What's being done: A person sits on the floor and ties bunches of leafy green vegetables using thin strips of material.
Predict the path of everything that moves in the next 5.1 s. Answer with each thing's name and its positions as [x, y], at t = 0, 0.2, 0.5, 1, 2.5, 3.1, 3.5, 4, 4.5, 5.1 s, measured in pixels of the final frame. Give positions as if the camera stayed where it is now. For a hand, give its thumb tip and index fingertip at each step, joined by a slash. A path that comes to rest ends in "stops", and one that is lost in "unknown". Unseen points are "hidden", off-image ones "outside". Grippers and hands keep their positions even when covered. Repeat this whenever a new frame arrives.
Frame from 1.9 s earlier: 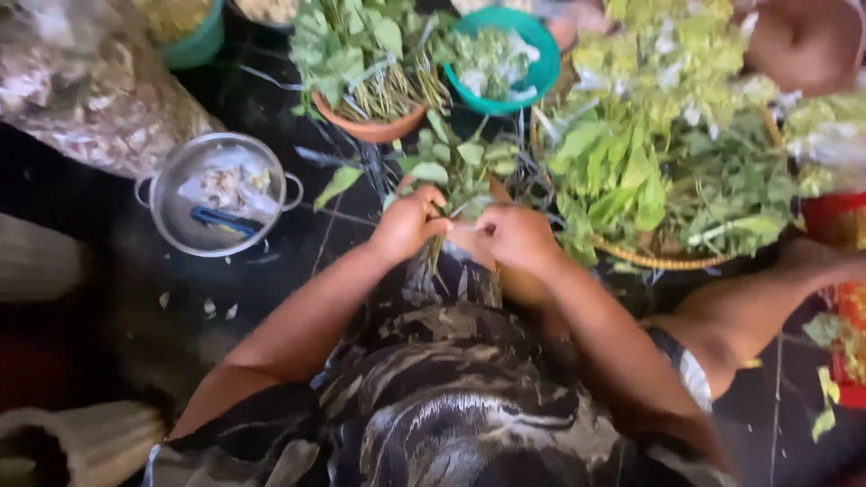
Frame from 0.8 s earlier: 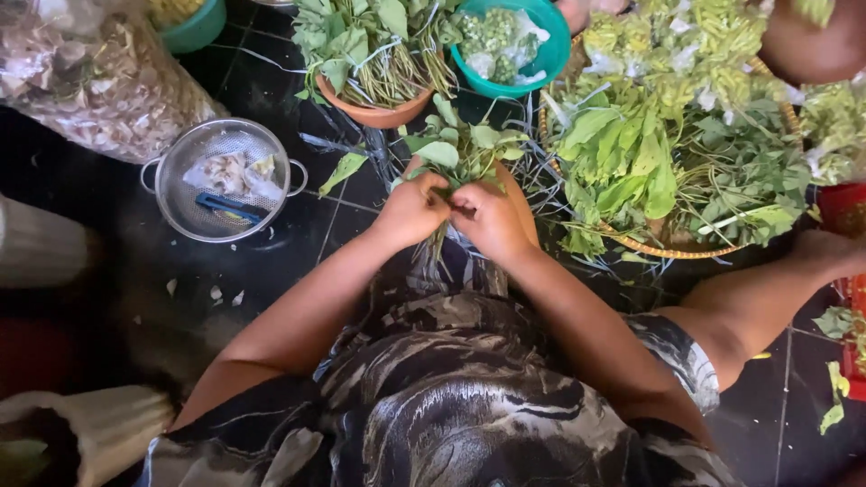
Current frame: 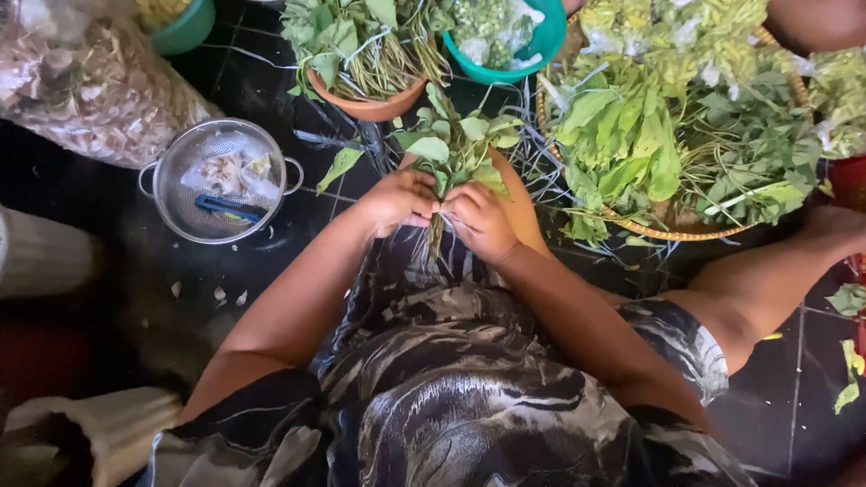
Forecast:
bunch of leafy greens: [451, 169] [449, 169] [448, 164] [458, 129] [385, 72] stops
thin pale tying strip: hidden hidden hidden hidden hidden [559, 209] [428, 184] [455, 205] hidden hidden
thin pale tying strip: [441, 214] [440, 217] [445, 220] hidden [405, 70] [405, 70] [405, 70] [405, 70] hidden hidden
left hand: [439, 209]/[433, 182] [439, 206]/[432, 181] [420, 199]/[420, 180] [439, 169]/[422, 174] [557, 268]/[564, 242] [533, 174]/[537, 173] [407, 171]/[402, 162] [501, 265]/[502, 260] [561, 352]/[567, 357] [580, 312]/[594, 283]
right hand: [443, 208]/[450, 209] [442, 212]/[440, 210] [453, 225]/[458, 222] [517, 230]/[510, 224] [589, 276]/[585, 277] [581, 263]/[576, 263] [556, 268]/[550, 261] [607, 271]/[606, 263] [707, 230]/[724, 221] [721, 229]/[733, 227]

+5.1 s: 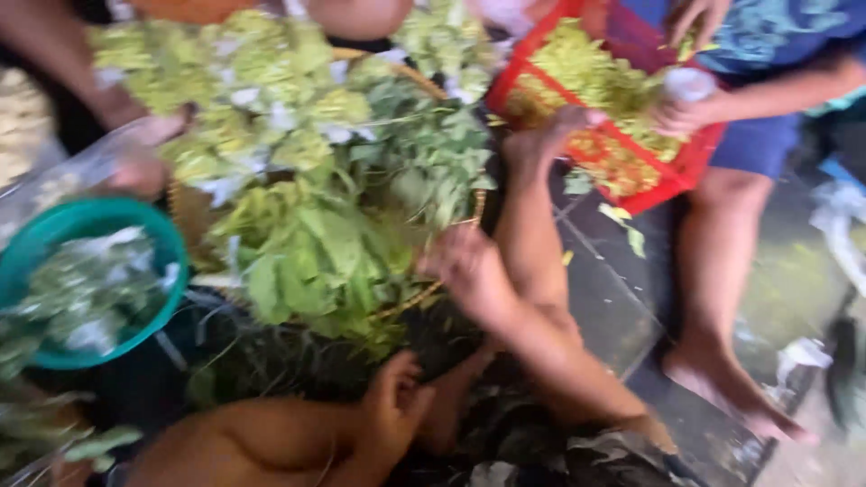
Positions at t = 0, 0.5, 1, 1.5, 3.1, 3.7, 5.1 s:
small green stem piece: [428, 254] [394, 372] [413, 384] [424, 365] hidden hidden hidden
left hand: [427, 397]/[410, 360] [409, 396]/[407, 388] [419, 406]/[416, 388] [416, 398]/[410, 385] [425, 404]/[421, 379] [433, 406]/[433, 385] [445, 409]/[443, 389]
right hand: [426, 264]/[430, 255] [404, 405]/[400, 391] [418, 399]/[414, 399] [439, 356]/[436, 355] [351, 127]/[349, 102] unknown

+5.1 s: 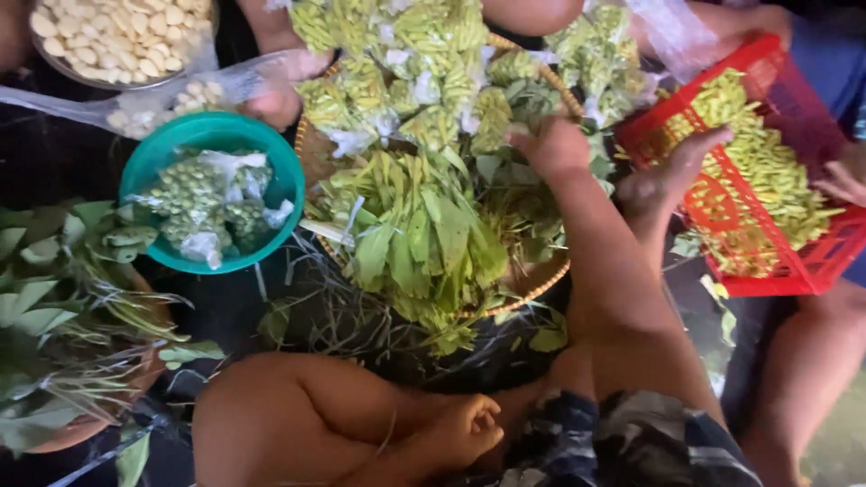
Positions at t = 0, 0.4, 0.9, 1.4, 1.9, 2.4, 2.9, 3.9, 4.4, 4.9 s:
bunch of leafy greens: [534, 169] [494, 129] [497, 177] [493, 181] [470, 218] [637, 153] [467, 179] [530, 238] [539, 221] [583, 236]
right hand: [518, 141]/[541, 137] [506, 77]/[505, 68] [483, 156]/[470, 154] [493, 149]/[485, 138] [467, 207]/[446, 185] [680, 81]/[682, 66] [456, 169]/[447, 161] [633, 170]/[633, 160] [525, 195]/[529, 181] [570, 193]/[579, 179]

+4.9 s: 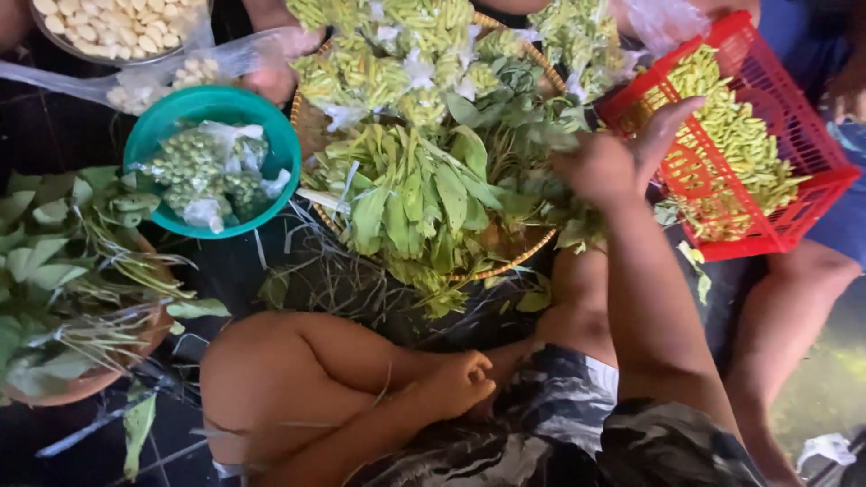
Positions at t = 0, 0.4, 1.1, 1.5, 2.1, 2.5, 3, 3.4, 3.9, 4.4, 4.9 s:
bunch of leafy greens: [568, 203] [531, 325] [512, 385] [446, 364] [220, 400] [224, 393] [202, 430] [232, 419] [238, 389] [238, 388] [239, 398]
thin pale tying strip: [230, 433] [230, 433] [230, 433] [230, 433] [225, 428] [156, 460] [228, 426] [235, 427] [271, 401] [248, 405] [264, 418]
left hand: [486, 386]/[484, 368] [461, 342]/[428, 300] [513, 369]/[515, 353] [327, 438]/[321, 413] [200, 407]/[199, 410] [161, 452]/[155, 451] [251, 397]/[248, 395] [250, 398]/[248, 398] [282, 398]/[275, 391] [258, 396]/[259, 389] [269, 418]/[260, 418]
right hand: [556, 161]/[565, 148] [533, 305]/[548, 272] [485, 385]/[489, 352] [421, 327]/[437, 314] [226, 472]/[235, 473] [233, 484]/[247, 479] outside outside/[258, 475] [265, 399]/[260, 396] [264, 443]/[266, 432] [251, 436]/[273, 415]

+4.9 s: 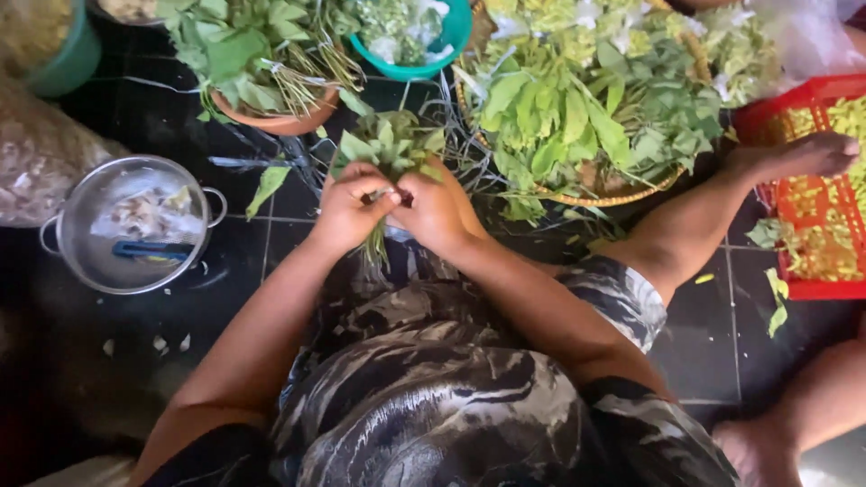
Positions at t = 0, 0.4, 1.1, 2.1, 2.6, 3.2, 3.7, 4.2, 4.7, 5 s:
bunch of leafy greens: [388, 169] [388, 162] [379, 163] [391, 162] [399, 182] [391, 171] [390, 183] [396, 189] [397, 183] [397, 178]
thin pale tying strip: [392, 196] [375, 190] [383, 186] [388, 193] [413, 218] [387, 207] [368, 220] [384, 225] [394, 230] [401, 224]
left hand: [396, 197]/[392, 191] [373, 177]/[376, 178] [358, 173]/[355, 175] [377, 200]/[378, 192] [399, 224]/[396, 207] [388, 220]/[387, 224] [383, 236]/[369, 196] [390, 233]/[390, 227] [384, 250]/[371, 250] [404, 237]/[375, 231]
right hand: [379, 202]/[397, 199] [379, 203]/[381, 194] [406, 196]/[416, 203] [427, 204]/[427, 201] [441, 213]/[445, 214] [392, 226]/[393, 212] [390, 226]/[391, 224] [398, 225]/[394, 225] [404, 226]/[405, 224] [417, 219]/[413, 213]

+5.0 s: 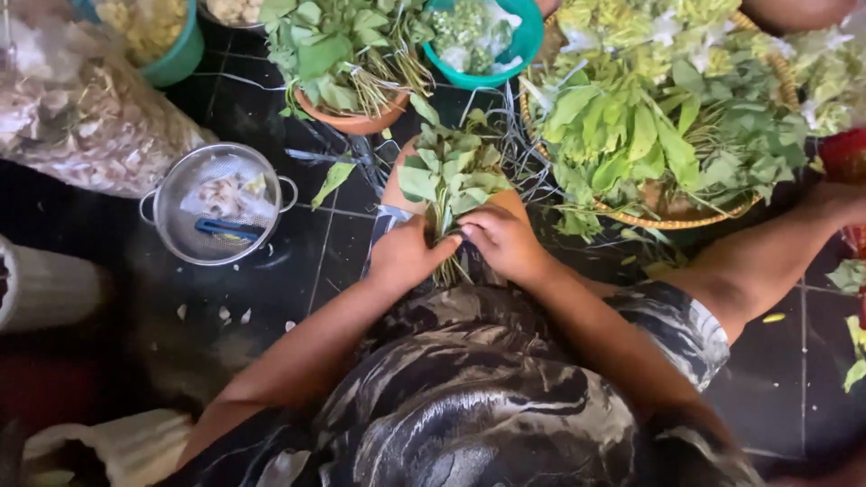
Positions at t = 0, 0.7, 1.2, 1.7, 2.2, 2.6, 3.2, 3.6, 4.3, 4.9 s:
bunch of leafy greens: [451, 189] [341, 15] [381, 50] stops
small bunch of leafy sprigs: hidden hidden hidden hidden hidden hidden [751, 175] [721, 202] [756, 187] [800, 183]
left hand: [452, 247]/[424, 239] [367, 44]/[326, 40] [620, 218]/[635, 195] [630, 200]/[640, 191] [598, 191]/[604, 183] [597, 190]/[602, 185] [640, 191]/[646, 185] [655, 231]/[658, 218] [705, 235]/[709, 229] [653, 208]/[646, 197]
right hand: [467, 230]/[463, 225] [508, 260]/[505, 259] [531, 265]/[529, 261] [534, 307]/[535, 286] [676, 181]/[673, 164] [697, 171]/[691, 164] [731, 213]/[720, 193] [668, 213]/[677, 228] [718, 219]/[710, 228] [769, 218]/[756, 228]

